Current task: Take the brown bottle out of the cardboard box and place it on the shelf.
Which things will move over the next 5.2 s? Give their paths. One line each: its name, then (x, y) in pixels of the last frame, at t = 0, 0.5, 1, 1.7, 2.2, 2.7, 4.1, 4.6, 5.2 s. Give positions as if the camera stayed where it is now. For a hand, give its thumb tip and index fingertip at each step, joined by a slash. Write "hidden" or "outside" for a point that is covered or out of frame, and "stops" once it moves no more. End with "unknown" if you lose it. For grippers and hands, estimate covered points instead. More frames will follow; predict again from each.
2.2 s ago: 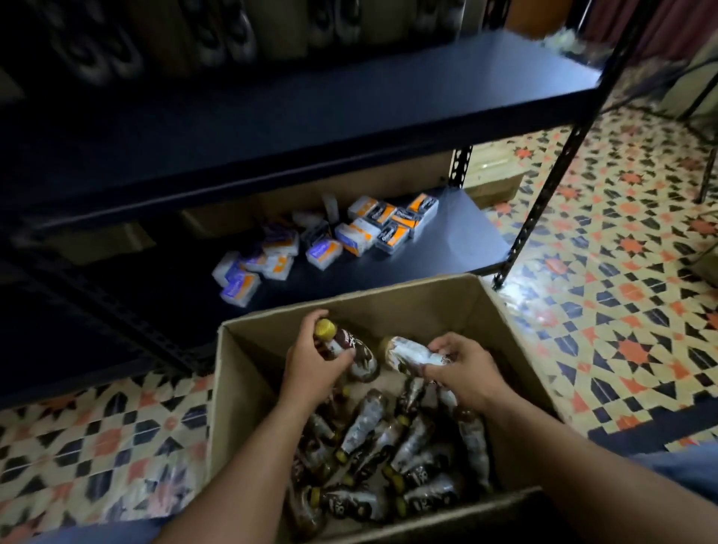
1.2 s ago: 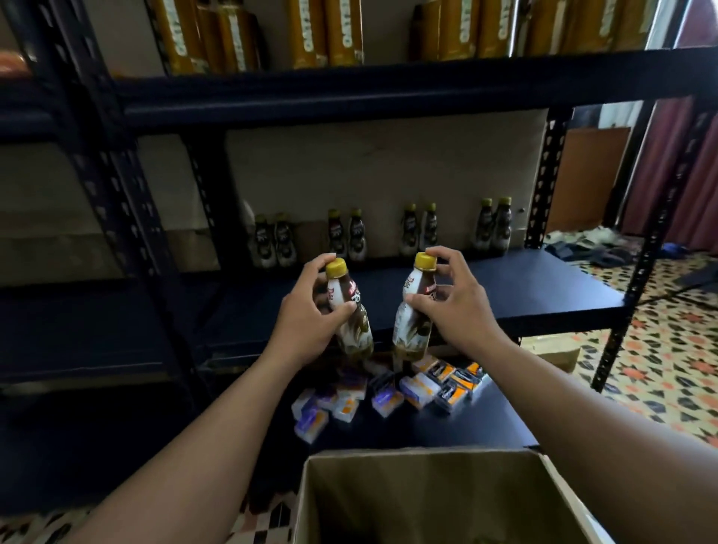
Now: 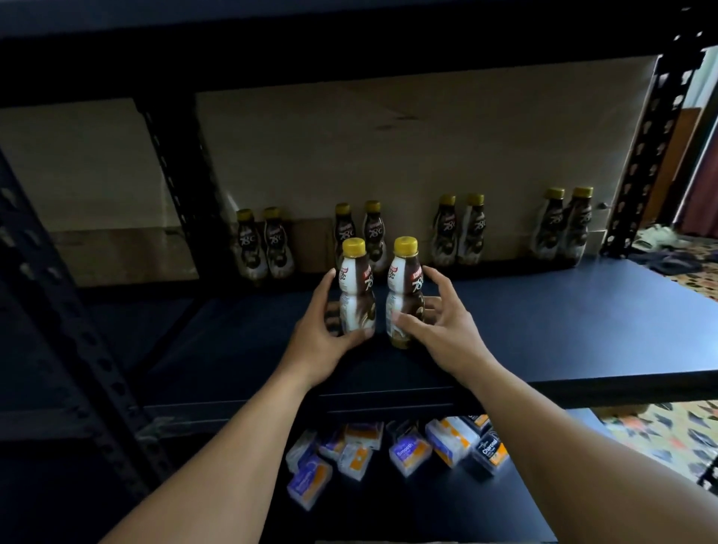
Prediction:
brown bottle with yellow cap: (357, 292) (360, 291) (356, 291) (361, 292) (344, 293) (272, 279) (263, 275) stops
brown bottle with yellow cap: (404, 292) (404, 292) (404, 290) (399, 291) (383, 290) (309, 275) (301, 271) (297, 264) (297, 264)
left hand: (374, 334)/(335, 270) (377, 337)/(343, 269) (374, 333)/(339, 270) (377, 329)/(343, 260) (357, 329)/(324, 260) (286, 311)/(251, 248) (277, 312)/(229, 252) (296, 406)/(285, 370) outside
right hand: (391, 314)/(420, 265) (393, 323)/(414, 271) (391, 326)/(414, 271) (391, 329)/(414, 258) (371, 328)/(392, 250) (298, 307)/(315, 240) (286, 320)/(322, 245) (361, 422)/(363, 392) outside

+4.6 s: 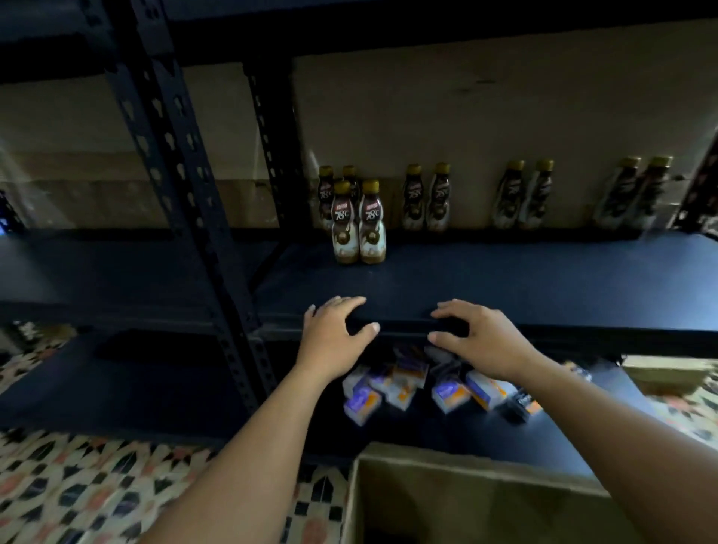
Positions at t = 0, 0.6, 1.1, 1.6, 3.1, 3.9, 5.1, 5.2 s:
brown bottle with yellow cap: hidden outside outside outside outside (441, 301) (420, 239) (421, 239)
brown bottle with yellow cap: hidden outside outside outside outside (571, 315) (478, 242) (479, 242)
left hand: (377, 322)/(365, 297) outside outside outside outside/(444, 472) (457, 273)/(424, 208) (436, 254)/(420, 232) (441, 260)/(420, 230)
right hand: (430, 339)/(430, 319) outside outside outside outside (542, 289)/(598, 234) (467, 244)/(490, 228) (464, 249)/(493, 225)

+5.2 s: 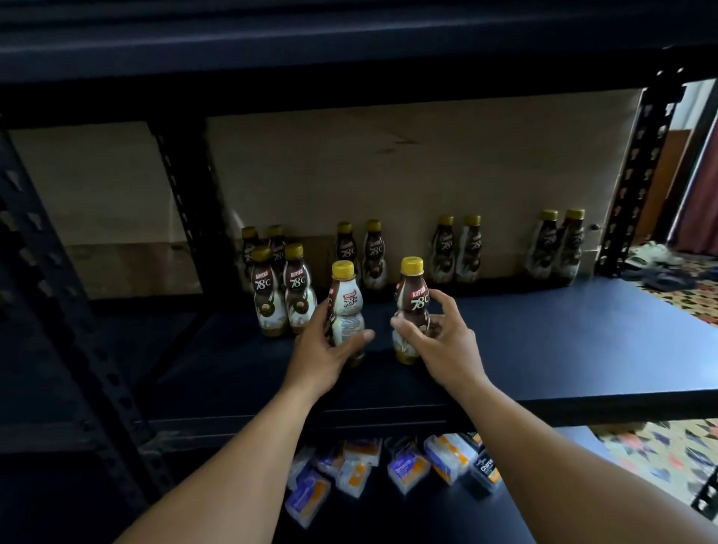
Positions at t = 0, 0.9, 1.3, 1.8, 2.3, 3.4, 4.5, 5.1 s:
brown bottle with yellow cap: (347, 313) (348, 310) (353, 308) (361, 308) (361, 308) (381, 286) stops
brown bottle with yellow cap: (412, 311) (409, 306) (407, 305) (398, 307) (399, 307) (413, 284) stops
left hand: (373, 334)/(349, 299) (366, 343)/(328, 283) (370, 344)/(331, 284) (376, 346)/(349, 283) (374, 345)/(348, 282) (392, 317)/(370, 263) stops
right hand: (396, 320)/(426, 289) (398, 340)/(424, 270) (398, 339)/(424, 270) (388, 347)/(412, 273) (391, 342)/(416, 271) (408, 318)/(433, 258) stops

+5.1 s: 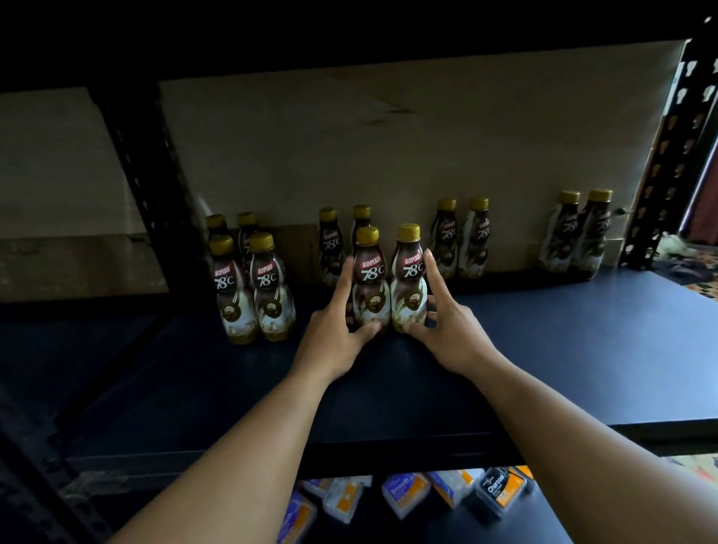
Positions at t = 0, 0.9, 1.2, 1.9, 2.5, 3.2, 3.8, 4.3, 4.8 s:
brown bottle with yellow cap: hidden hidden outside outside outside outside outside (436, 390) (441, 312)
brown bottle with yellow cap: hidden hidden outside outside outside outside outside (601, 357) (516, 314)
left hand: (379, 322)/(349, 253) outside/(384, 497) outside outside outside outside outside (446, 414)/(414, 336) (449, 359)/(411, 288)
right hand: (402, 323)/(431, 248) outside/(494, 512) outside outside outside outside outside (548, 375)/(590, 282) (489, 353)/(537, 272)

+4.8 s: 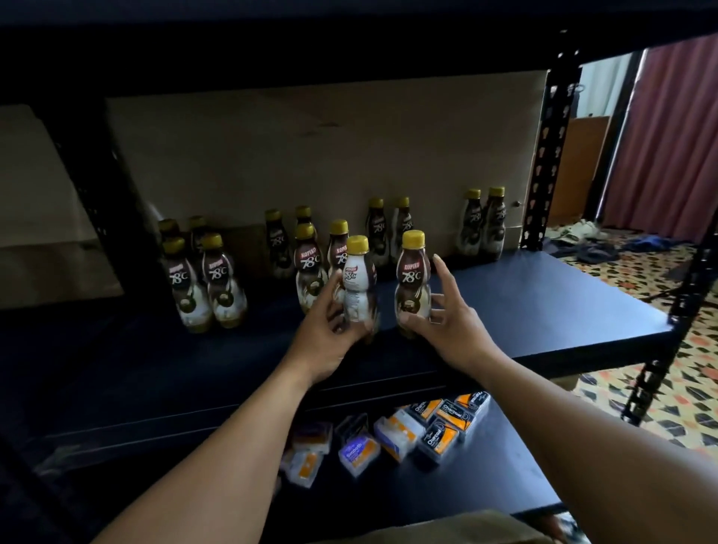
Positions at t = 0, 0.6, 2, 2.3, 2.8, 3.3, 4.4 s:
brown bottle with yellow cap: (359, 287) (359, 287) (393, 278) (415, 263) (423, 255) stops
brown bottle with yellow cap: (412, 284) (416, 283) (425, 275) (444, 261) (449, 253) stops
left hand: (371, 325)/(341, 272) (380, 324)/(345, 268) (401, 318)/(375, 248) (419, 299)/(395, 233) (424, 290)/(401, 232) (424, 292)/(403, 231) (422, 295)/(399, 232)
right hand: (400, 317)/(434, 253) (401, 319)/(431, 258) (412, 311)/(436, 241) (431, 296)/(455, 231) (434, 288)/(464, 226) (438, 290)/(462, 227) (434, 294)/(463, 230)

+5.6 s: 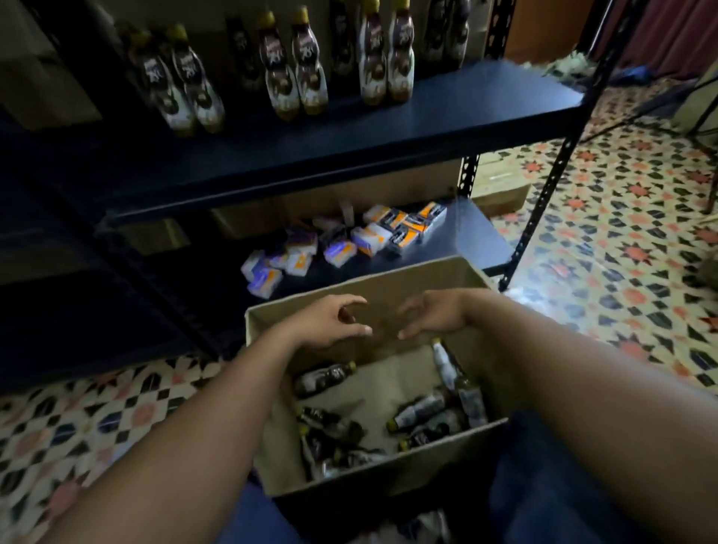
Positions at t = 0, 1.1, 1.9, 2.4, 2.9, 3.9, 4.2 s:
brown bottle with yellow cap: (418, 411) (418, 411) (414, 403) (388, 387) (381, 359) (333, 234) (324, 133)
brown bottle with yellow cap: (472, 405) (472, 405) (476, 409) (459, 396) (437, 363) (458, 234) (447, 104)
left hand: (370, 334)/(364, 305) (409, 416)/(400, 393) (399, 412)/(404, 401) (382, 378)/(381, 368) (378, 350)/(372, 328) (327, 197)/(313, 166) (315, 67)/(299, 30)
right hand: (399, 339)/(403, 319) (457, 394)/(447, 364) (466, 404)/(464, 392) (436, 385)/(442, 372) (429, 373)/(432, 336) (424, 216)/(455, 171) (422, 75)/(458, 10)

